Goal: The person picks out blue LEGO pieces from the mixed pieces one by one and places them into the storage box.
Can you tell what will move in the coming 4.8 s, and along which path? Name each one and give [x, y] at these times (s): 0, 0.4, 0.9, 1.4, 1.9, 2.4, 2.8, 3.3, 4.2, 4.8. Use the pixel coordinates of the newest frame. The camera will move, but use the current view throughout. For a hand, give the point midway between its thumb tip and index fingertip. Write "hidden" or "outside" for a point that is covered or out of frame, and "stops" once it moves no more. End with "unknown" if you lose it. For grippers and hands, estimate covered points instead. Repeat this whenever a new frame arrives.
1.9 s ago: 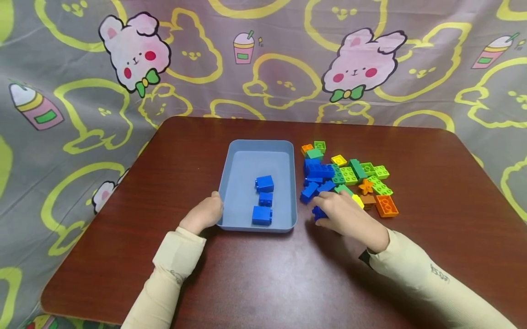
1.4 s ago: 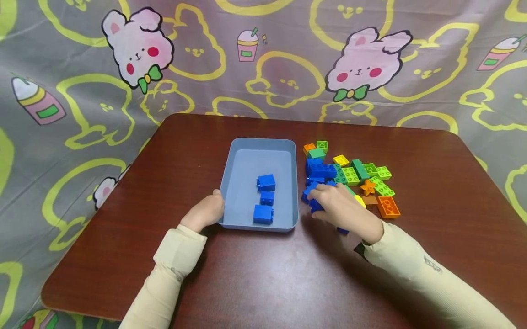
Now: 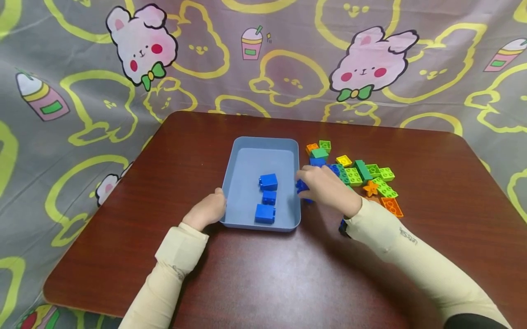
small blue square brick: [302, 186] [293, 176] [286, 164] [278, 161] [276, 164] [274, 166] [274, 166] [275, 167] stops
right hand: [296, 191] [287, 181] [280, 168] [273, 164] [271, 167] [270, 168] [271, 168] [271, 166] [296, 168] [322, 186]

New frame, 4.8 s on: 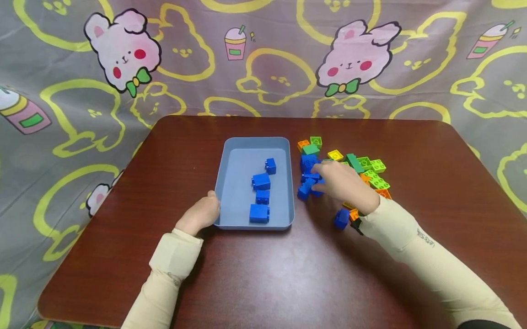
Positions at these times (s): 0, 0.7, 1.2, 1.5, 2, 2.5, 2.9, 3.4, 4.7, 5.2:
small blue square brick: [342, 218] [342, 218] [339, 217] [340, 217] [341, 219] [339, 219] [337, 216] [324, 204] [279, 204] [277, 208]
right hand: [312, 183] [330, 210] [334, 223] [335, 223] [338, 226] [336, 223] [335, 221] [318, 210] [277, 207] [273, 211]

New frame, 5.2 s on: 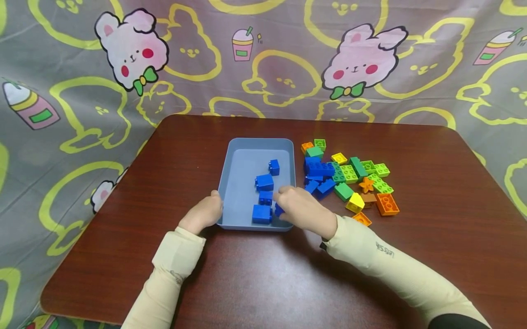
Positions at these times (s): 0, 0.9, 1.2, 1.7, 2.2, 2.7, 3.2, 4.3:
right hand: [276, 212] [276, 216] [276, 216] [276, 217] [277, 218] [287, 201] [308, 190] [323, 187]

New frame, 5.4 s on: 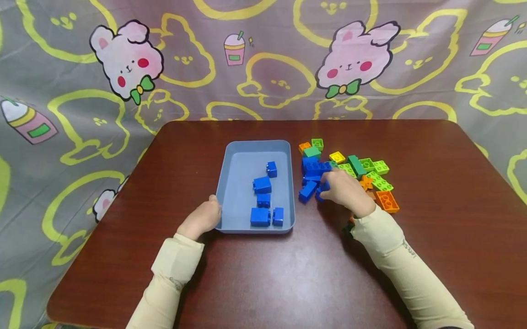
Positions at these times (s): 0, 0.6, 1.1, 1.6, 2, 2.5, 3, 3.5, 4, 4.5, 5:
blue rectangular brick: [323, 190] [324, 188] [325, 184] [308, 176] [285, 180] [278, 189] [275, 196] stops
right hand: [322, 191] [322, 189] [322, 185] [304, 178] [282, 181] [275, 192] [273, 198] [274, 201] [274, 203] [274, 203] [276, 193]

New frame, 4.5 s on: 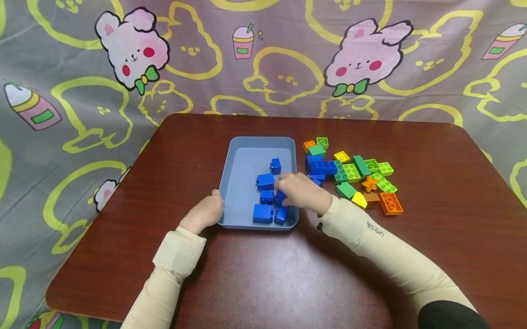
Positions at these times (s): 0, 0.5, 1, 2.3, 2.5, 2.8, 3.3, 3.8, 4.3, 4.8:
blue rectangular brick: [310, 192] [310, 192] [310, 192] [310, 191] [310, 191] [310, 192] [310, 191] [308, 178] [291, 167] [281, 165]
right hand: [278, 201] [280, 190] [301, 187] [310, 192] [310, 193] [307, 194] [311, 192] [310, 181] [293, 170] [282, 166]

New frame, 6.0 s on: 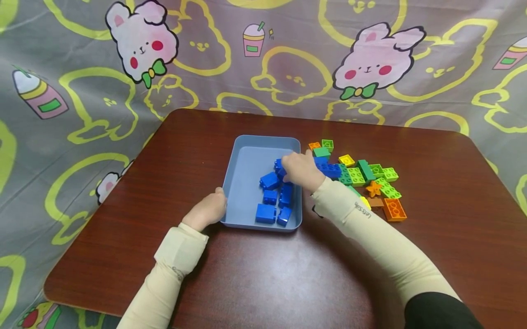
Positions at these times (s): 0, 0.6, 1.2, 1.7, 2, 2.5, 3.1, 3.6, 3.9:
right hand: [284, 176] [283, 178] [292, 174] [324, 169] [324, 168] [321, 171] [324, 171] [329, 176] [327, 176]

